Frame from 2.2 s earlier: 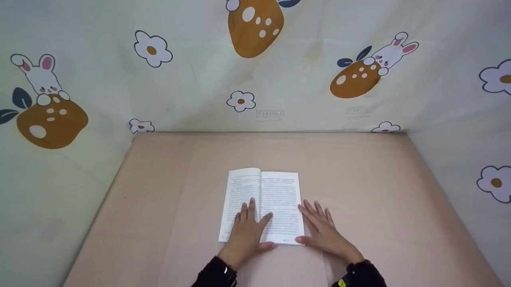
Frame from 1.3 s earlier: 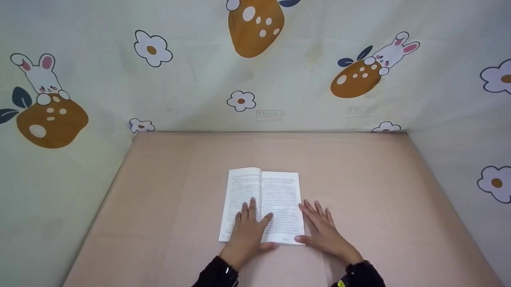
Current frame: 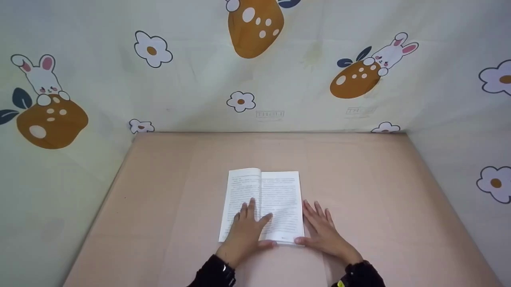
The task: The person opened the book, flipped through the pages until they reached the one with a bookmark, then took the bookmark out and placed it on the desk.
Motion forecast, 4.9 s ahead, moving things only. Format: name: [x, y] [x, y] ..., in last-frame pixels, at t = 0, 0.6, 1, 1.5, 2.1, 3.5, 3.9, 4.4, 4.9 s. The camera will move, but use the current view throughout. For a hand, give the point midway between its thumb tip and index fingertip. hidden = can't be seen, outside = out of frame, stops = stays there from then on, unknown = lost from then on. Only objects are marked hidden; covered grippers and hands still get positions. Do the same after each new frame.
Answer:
left hand: [270, 232] [270, 231] [268, 231] [262, 228] [250, 215] [226, 235] [225, 234] [228, 216] [244, 220]

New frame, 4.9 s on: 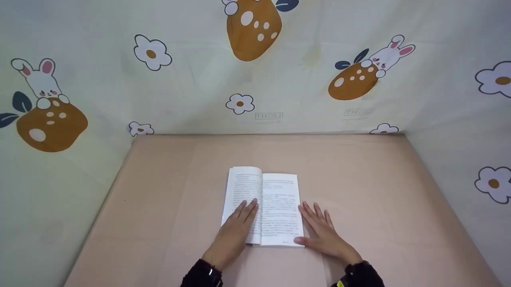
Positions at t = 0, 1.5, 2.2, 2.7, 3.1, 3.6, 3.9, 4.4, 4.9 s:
left hand: [244, 222] [268, 233] [265, 234] [264, 234] [263, 234] [262, 232] [260, 229] [250, 218] [238, 217]

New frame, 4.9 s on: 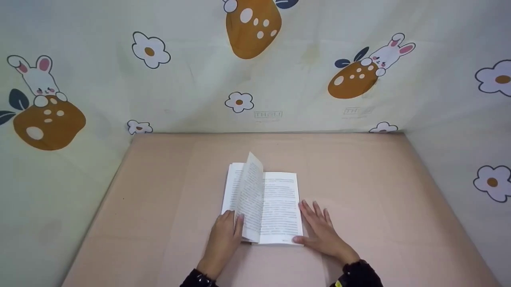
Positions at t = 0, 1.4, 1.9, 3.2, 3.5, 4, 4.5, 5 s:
left hand: [237, 215] [224, 215] [247, 219] [268, 232] stops

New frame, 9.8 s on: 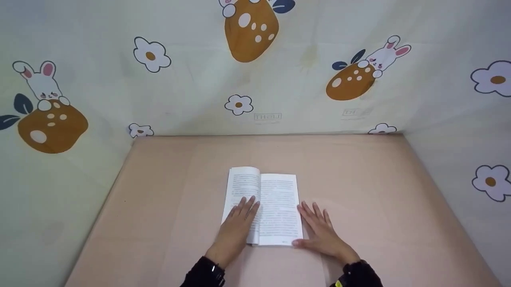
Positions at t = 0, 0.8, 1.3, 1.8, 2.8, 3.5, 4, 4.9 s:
left hand: [245, 218] [250, 216] [264, 224] [274, 235] [274, 235] [271, 232] [269, 228] [260, 222]

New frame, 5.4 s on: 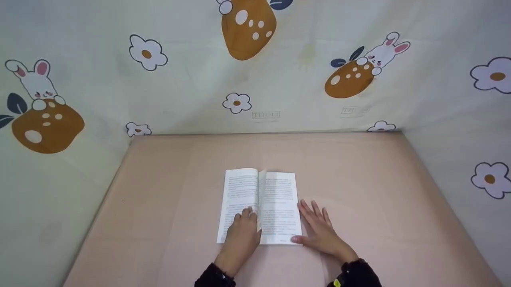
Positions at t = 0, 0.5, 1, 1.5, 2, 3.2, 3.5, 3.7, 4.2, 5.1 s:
left hand: [254, 223] [247, 222] [237, 227] [239, 213] [236, 227] [252, 217] [262, 225] [266, 231] stops

